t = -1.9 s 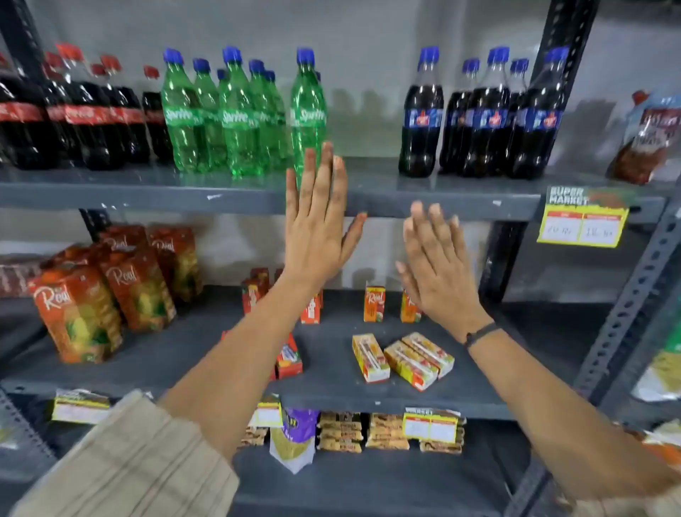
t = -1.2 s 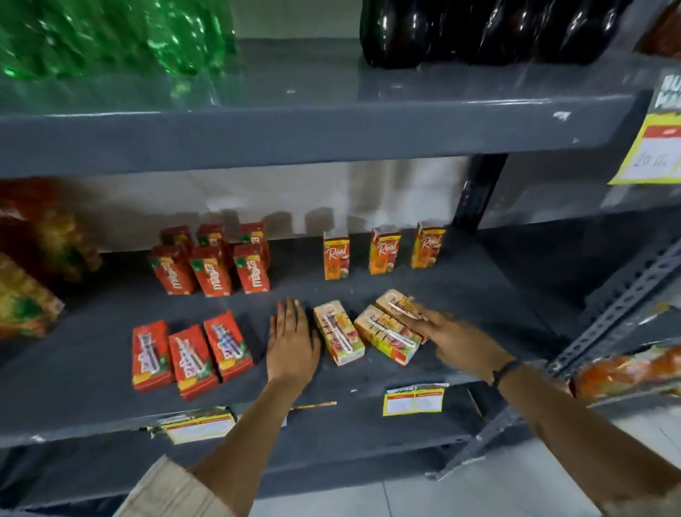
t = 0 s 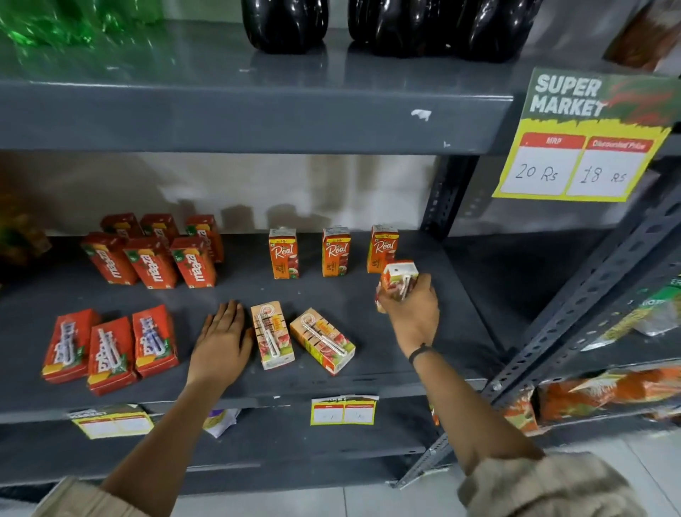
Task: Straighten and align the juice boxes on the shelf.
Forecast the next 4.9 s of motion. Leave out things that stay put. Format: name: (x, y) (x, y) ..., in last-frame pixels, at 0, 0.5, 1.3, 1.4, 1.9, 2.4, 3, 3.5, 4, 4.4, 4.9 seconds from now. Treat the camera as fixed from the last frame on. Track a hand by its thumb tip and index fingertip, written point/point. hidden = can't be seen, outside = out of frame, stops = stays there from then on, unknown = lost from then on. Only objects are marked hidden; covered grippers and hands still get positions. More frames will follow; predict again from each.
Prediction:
small orange Real juice box: (322, 341) (322, 341) (322, 341) (322, 341) (320, 335) (341, 297) (345, 291) (348, 293) (351, 288) stops
small orange Real juice box: (272, 335) (272, 335) (272, 335) (272, 335) (272, 335) (272, 335) (272, 335) (272, 335) (269, 328) (295, 297) (301, 298)
left hand: (247, 329)/(239, 304) (248, 327)/(239, 301) (248, 329)/(238, 302) (248, 328)/(239, 301) (248, 328)/(239, 301) (248, 328)/(239, 302) (248, 327)/(239, 301) (246, 328)/(238, 302) (236, 343)/(230, 315) stops
right hand: (377, 289)/(408, 283) (374, 249)/(405, 276) (407, 283)/(388, 289) (401, 277)/(376, 278) (348, 350)/(324, 353) (319, 293)/(347, 263) (346, 275)/(349, 269) (353, 284)/(330, 264) (290, 357)/(275, 365) (276, 283)/(296, 263) (268, 262)/(312, 273)

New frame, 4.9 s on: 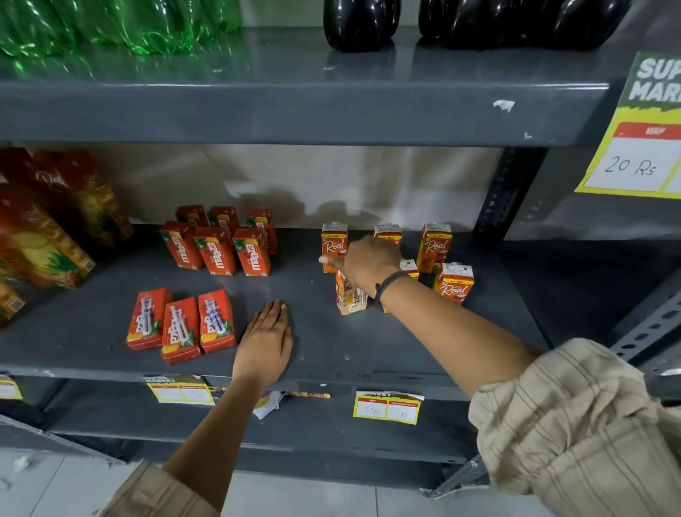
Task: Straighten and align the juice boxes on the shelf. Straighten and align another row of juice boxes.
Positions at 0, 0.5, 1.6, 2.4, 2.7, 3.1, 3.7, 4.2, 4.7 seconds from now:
small red Maaza juice box: (216, 320) (216, 320) (190, 321) (176, 288) (142, 289) (148, 287) (40, 274) stops
small red Maaza juice box: (181, 329) (181, 329) (181, 329) (181, 329) (181, 329) (181, 329) (181, 329) (166, 325) (163, 293)
left hand: (287, 326)/(282, 304) (287, 325)/(282, 303) (107, 303)/(110, 282) (120, 315)/(121, 294) stops
right hand: (322, 254)/(363, 268) (341, 277)/(334, 266) (231, 323)/(205, 330) (206, 288)/(258, 274) (197, 245)/(241, 285) (223, 277)/(237, 265) (192, 301)/(162, 297) (179, 341)/(150, 331) (154, 283)/(191, 255)

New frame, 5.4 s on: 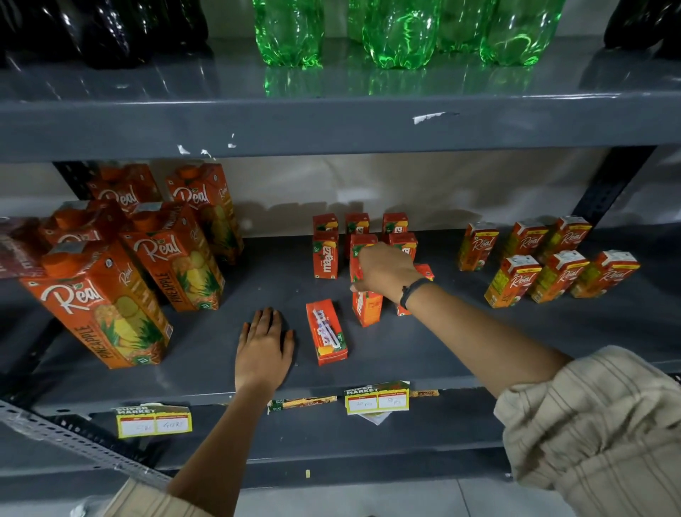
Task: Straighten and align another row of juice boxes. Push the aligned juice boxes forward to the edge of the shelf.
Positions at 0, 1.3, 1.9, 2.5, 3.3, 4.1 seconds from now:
small red Maaza juice box: (417, 286) (417, 286) (417, 286) (417, 286) (410, 280) (402, 307)
small red Maaza juice box: (367, 302) (372, 284) (372, 284) (372, 284) (376, 286) (369, 311)
small red Maaza juice box: (327, 332) (319, 304) (325, 304) (324, 297) (337, 295) (333, 314)
left hand: (288, 329)/(276, 309) (277, 334)/(273, 312) (278, 335)/(273, 313) (277, 337)/(277, 315) (346, 318)/(328, 296) (355, 343)/(349, 313)
right hand: (354, 285)/(368, 271) (297, 288)/(323, 278) (302, 285)/(328, 283) (393, 250)/(398, 227) (391, 306)/(400, 282) (368, 340)/(380, 319)

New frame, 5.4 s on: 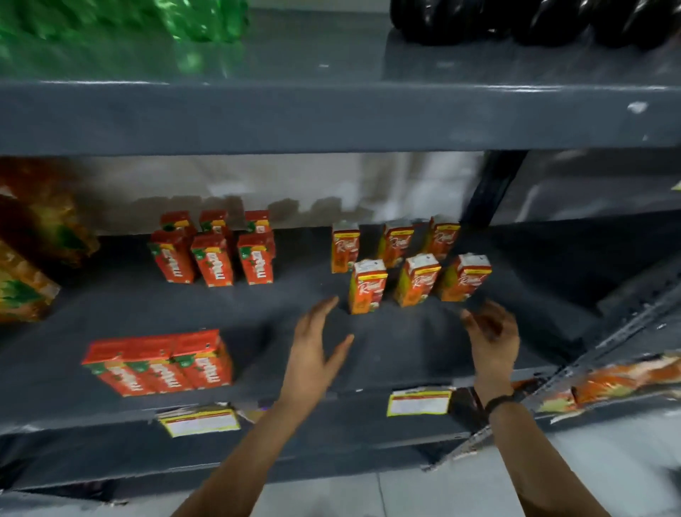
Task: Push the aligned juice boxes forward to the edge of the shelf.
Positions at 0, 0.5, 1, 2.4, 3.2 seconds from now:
small orange Real juice box: (465, 277) (462, 276) (447, 281) (436, 338) (439, 343)
small orange Real juice box: (417, 279) (417, 279) (416, 280) (399, 341) (403, 343)
small orange Real juice box: (367, 286) (363, 286) (385, 286) (360, 344) (364, 344)
left hand: (353, 335)/(338, 299) (372, 304)/(352, 277) (403, 309)/(382, 278) (386, 372)/(360, 325) (383, 379)/(337, 317)
right hand: (461, 313)/(480, 305) (456, 295)/(461, 279) (436, 307)/(438, 269) (412, 368)/(407, 343) (419, 372)/(434, 324)

